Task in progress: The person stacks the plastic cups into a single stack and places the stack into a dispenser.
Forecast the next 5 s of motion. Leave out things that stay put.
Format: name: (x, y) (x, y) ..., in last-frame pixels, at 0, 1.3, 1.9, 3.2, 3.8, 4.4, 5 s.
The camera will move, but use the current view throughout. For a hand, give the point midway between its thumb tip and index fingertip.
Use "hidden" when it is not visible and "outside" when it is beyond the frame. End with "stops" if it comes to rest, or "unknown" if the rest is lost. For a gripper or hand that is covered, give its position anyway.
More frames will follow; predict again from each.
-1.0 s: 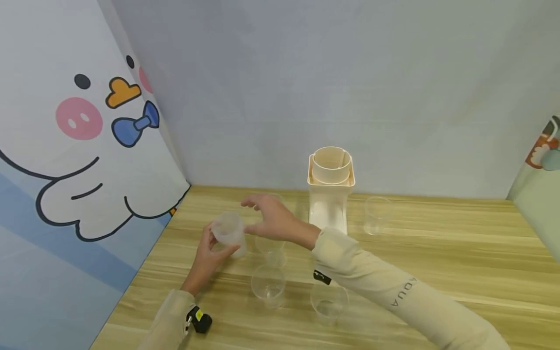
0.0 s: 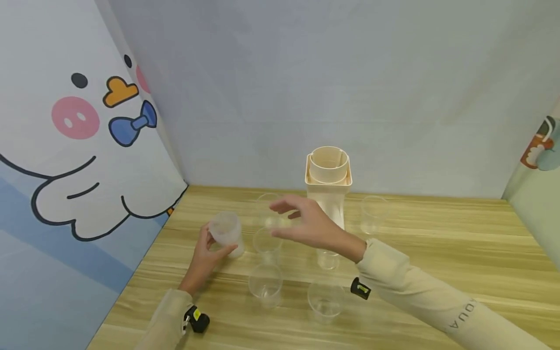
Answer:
right hand: (268, 217) (312, 223) (331, 221) (361, 222) (371, 219) (374, 215) (365, 209)

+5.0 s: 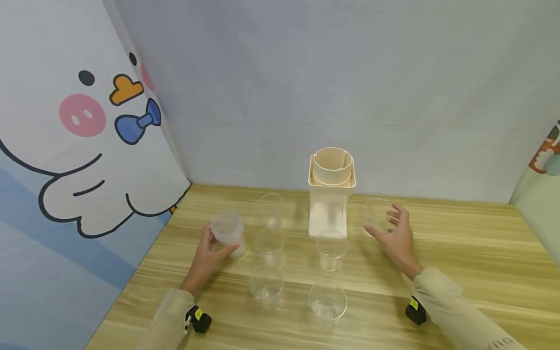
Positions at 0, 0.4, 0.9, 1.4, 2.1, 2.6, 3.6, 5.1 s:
clear plastic cup: (377, 217) (375, 217) (375, 217) (376, 218) (376, 216) (372, 215) (359, 213) (305, 207)
right hand: (370, 211) (368, 211) (368, 212) (370, 211) (367, 210) (364, 208) (346, 206) (303, 198)

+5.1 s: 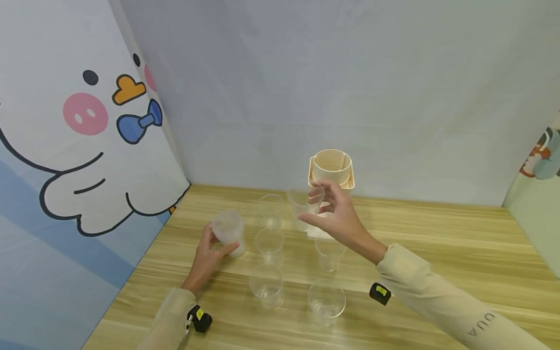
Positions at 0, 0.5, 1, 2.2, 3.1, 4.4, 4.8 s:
clear plastic cup: (305, 204) (296, 200) (282, 196) (243, 197) (225, 206) (226, 222) (227, 226)
right hand: (302, 199) (294, 194) (280, 191) (244, 187) (225, 195) (225, 210) (228, 216)

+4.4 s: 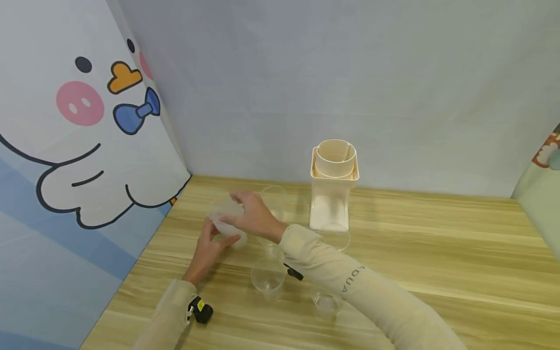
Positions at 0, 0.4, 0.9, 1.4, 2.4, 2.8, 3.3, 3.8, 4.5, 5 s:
right hand: (225, 203) (229, 209) (230, 211) (234, 214) (258, 224) (275, 237) (294, 247) (314, 256) (331, 273) (331, 282)

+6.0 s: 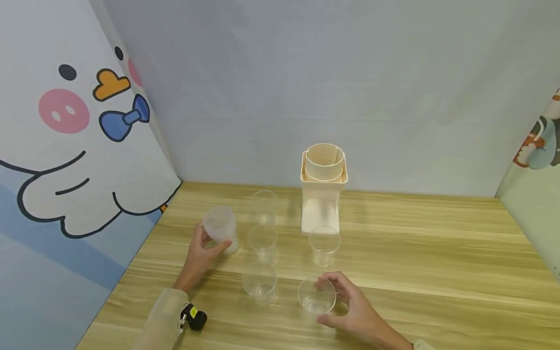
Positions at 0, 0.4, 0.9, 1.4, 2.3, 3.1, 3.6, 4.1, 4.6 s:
clear plastic cup: (317, 298) (319, 293) (319, 283) (314, 274) (292, 246) (265, 220) (251, 209) (238, 205) (227, 198)
right hand: (313, 289) (314, 285) (314, 275) (309, 266) (288, 241) (265, 217) (251, 206) (239, 199) (228, 188)

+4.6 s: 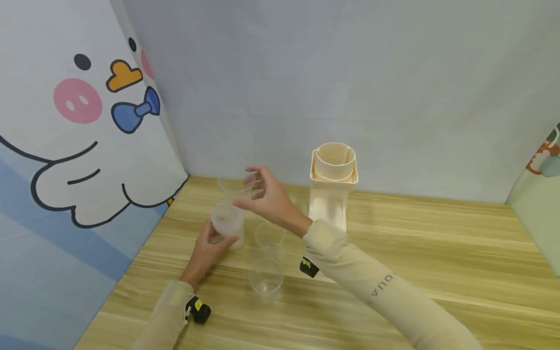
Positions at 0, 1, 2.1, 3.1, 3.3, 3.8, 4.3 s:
clear plastic cup: (237, 194) (226, 201) (228, 218) stops
right hand: (238, 184) (225, 191) (230, 209) (247, 211) (251, 211) (266, 218) (282, 223)

